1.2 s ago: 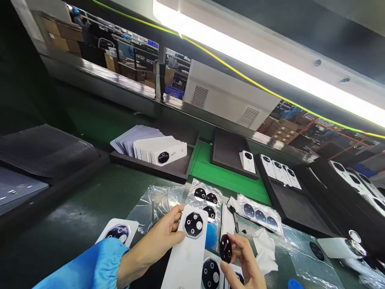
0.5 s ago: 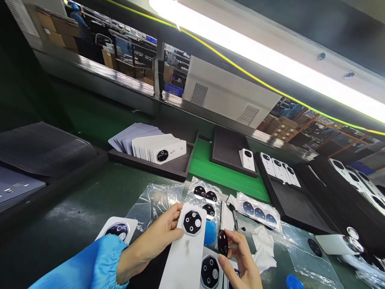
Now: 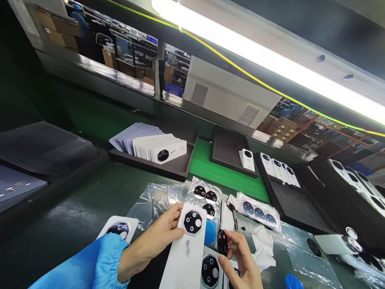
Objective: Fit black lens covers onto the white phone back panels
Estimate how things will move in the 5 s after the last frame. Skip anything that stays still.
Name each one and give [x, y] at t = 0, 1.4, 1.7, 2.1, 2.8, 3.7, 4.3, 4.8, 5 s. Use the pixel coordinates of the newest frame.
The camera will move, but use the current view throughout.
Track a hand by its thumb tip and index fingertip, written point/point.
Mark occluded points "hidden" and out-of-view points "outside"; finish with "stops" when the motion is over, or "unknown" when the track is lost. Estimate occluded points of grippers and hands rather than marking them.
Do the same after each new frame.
white phone back panel: [185, 255] outside outside outside outside outside outside stops
black lens cover: [223, 243] [190, 255] [191, 256] [191, 257] [190, 256] [190, 257] [187, 257] stops
left hand: [188, 233]/[194, 207] [180, 268]/[196, 238] [181, 268]/[196, 238] [182, 270]/[196, 238] [180, 269]/[195, 240] [182, 268]/[196, 237] [181, 253]/[183, 232] [185, 255]/[191, 235] [184, 253]/[192, 235]
right hand: [224, 248]/[223, 231] [195, 270]/[191, 240] [196, 269]/[191, 242] [197, 272]/[191, 244] [194, 271]/[190, 243] [197, 266]/[191, 241] [184, 265]/[189, 243] [184, 267]/[190, 245] [181, 270]/[190, 247]

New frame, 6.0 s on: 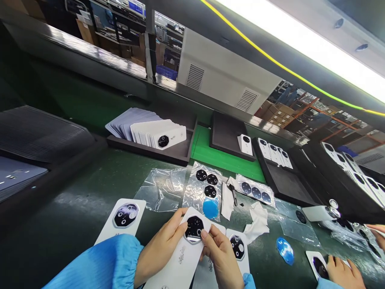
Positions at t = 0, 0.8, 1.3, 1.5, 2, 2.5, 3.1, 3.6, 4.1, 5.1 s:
white phone back panel: [179, 258] [177, 260] [180, 259] [182, 259] [186, 262] [183, 270] [189, 261] [207, 237] [208, 227] [206, 228]
black lens cover: [194, 229] [193, 228] [194, 226] [195, 227] [195, 231] [188, 240] [195, 229] [211, 214] [212, 209] [210, 209]
left hand: [192, 218]/[194, 214] [194, 237]/[195, 218] [194, 229]/[193, 211] [196, 230]/[196, 220] [198, 227]/[190, 227] [192, 221]/[185, 229] [201, 206]/[195, 213] [208, 205]/[203, 214] [210, 201]/[202, 213] [209, 205]/[204, 206]
right hand: [201, 228]/[194, 230] [200, 227]/[197, 232] [193, 236]/[193, 223] [195, 234]/[193, 224] [201, 228]/[195, 223] [196, 227]/[190, 224] [201, 212]/[201, 219] [214, 203]/[211, 209] [215, 201]/[213, 211] [270, 235]/[264, 212]

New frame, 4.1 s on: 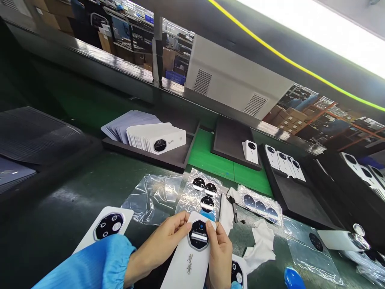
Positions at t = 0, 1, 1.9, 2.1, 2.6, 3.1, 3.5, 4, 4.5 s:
white phone back panel: [189, 263] [186, 265] [185, 253] [186, 257] [150, 275] [158, 134] [166, 136] [168, 138] [169, 141]
black lens cover: [199, 234] [198, 234] [194, 223] [194, 226] [154, 245] [156, 140] [165, 143] [163, 144] [161, 145]
white phone back panel: [98, 241] [98, 241] [98, 241] [98, 241] [98, 241] [98, 241] [94, 247] [87, 262] [118, 287]
left hand: [200, 220]/[192, 232] [200, 225]/[196, 224] [192, 231]/[192, 221] [191, 231]/[189, 229] [154, 239]/[143, 243] [73, 247]/[113, 202] [70, 250]/[117, 200] [85, 248]/[115, 193] [110, 262]/[145, 241]
right hand: [207, 220]/[206, 231] [275, 278]/[268, 242] [193, 231]/[196, 225] [194, 235]/[195, 230] [152, 263]/[158, 252] [160, 132]/[162, 135] [165, 135]/[166, 132] [163, 137]/[163, 132] [197, 183]/[199, 177]

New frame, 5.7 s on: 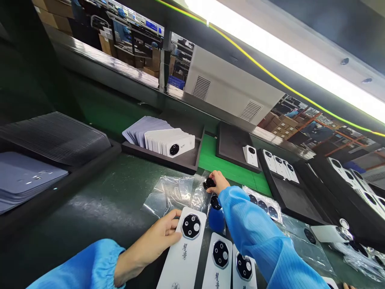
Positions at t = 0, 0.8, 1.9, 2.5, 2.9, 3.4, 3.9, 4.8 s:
white phone back panel: [183, 254] [186, 249] [207, 238] [206, 237] [206, 238] [200, 264] [200, 274] [201, 274]
black lens cover: [209, 185] [213, 184] [238, 228] [236, 227] [236, 226] [212, 241] [212, 246] [211, 244]
left hand: [191, 233]/[190, 220] [194, 228]/[193, 216] [216, 219]/[212, 212] [213, 220]/[212, 210] [215, 219]/[211, 211] [211, 247]/[210, 233] [208, 257]/[210, 238] [213, 253]/[213, 237]
right hand: [204, 182]/[206, 176] [211, 192]/[211, 180] [237, 233]/[238, 220] [236, 231]/[238, 219] [237, 230]/[237, 218] [215, 252]/[214, 228] [214, 258]/[213, 232] [214, 255]/[211, 233]

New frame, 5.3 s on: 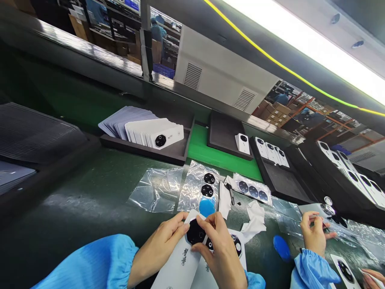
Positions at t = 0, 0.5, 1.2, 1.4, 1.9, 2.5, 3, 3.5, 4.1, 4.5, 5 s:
white phone back panel: [182, 260] [175, 262] [172, 259] [172, 258] [174, 257] [174, 258] [174, 257] [174, 257] [170, 258] [169, 254] [169, 254]
black lens cover: [196, 232] [192, 235] [190, 231] [190, 230] [190, 228] [190, 231] stops
left hand: [194, 224]/[197, 225] [192, 224]/[191, 232] [193, 217]/[190, 225] [194, 216]/[189, 225] [192, 213]/[188, 224] [197, 241]/[192, 224] [194, 240]/[192, 223] [193, 241]/[194, 226] [185, 249]/[189, 213] [187, 240]/[184, 208] [189, 228]/[192, 222]
right hand: [205, 233]/[205, 216] [240, 227]/[237, 211] [302, 220]/[293, 211] [218, 221]/[217, 207] [201, 229]/[200, 218] [200, 239]/[199, 233] [200, 245]/[198, 232] [198, 233]/[195, 244] [192, 239]/[187, 229] [195, 229]/[188, 225] [197, 224]/[195, 234]

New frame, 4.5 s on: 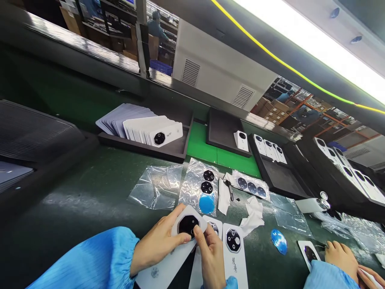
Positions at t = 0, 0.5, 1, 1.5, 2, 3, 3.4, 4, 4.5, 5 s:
white phone back panel: [171, 248] [171, 248] [167, 254] [189, 240] [185, 246] [185, 239] [181, 215] [160, 130] [154, 131] [168, 135]
black lens cover: [188, 227] [190, 228] [184, 232] [183, 215] [182, 217] [189, 211] [181, 213] [166, 137] [161, 139] [161, 139]
left hand: [188, 234]/[185, 205] [190, 223]/[193, 217] [191, 219]/[183, 225] [188, 206]/[172, 210] [189, 208]/[174, 212] [192, 208]/[187, 206] [181, 209]/[187, 211] [170, 134]/[167, 130] [162, 134]/[167, 132] [205, 255]/[209, 229]
right hand: [195, 224]/[188, 221] [198, 219]/[196, 229] [195, 216]/[193, 232] [191, 226]/[191, 237] [191, 223]/[186, 228] [190, 216]/[184, 208] [190, 216]/[191, 213] [227, 228]/[224, 217] [218, 207]/[214, 199] [203, 186]/[204, 180]

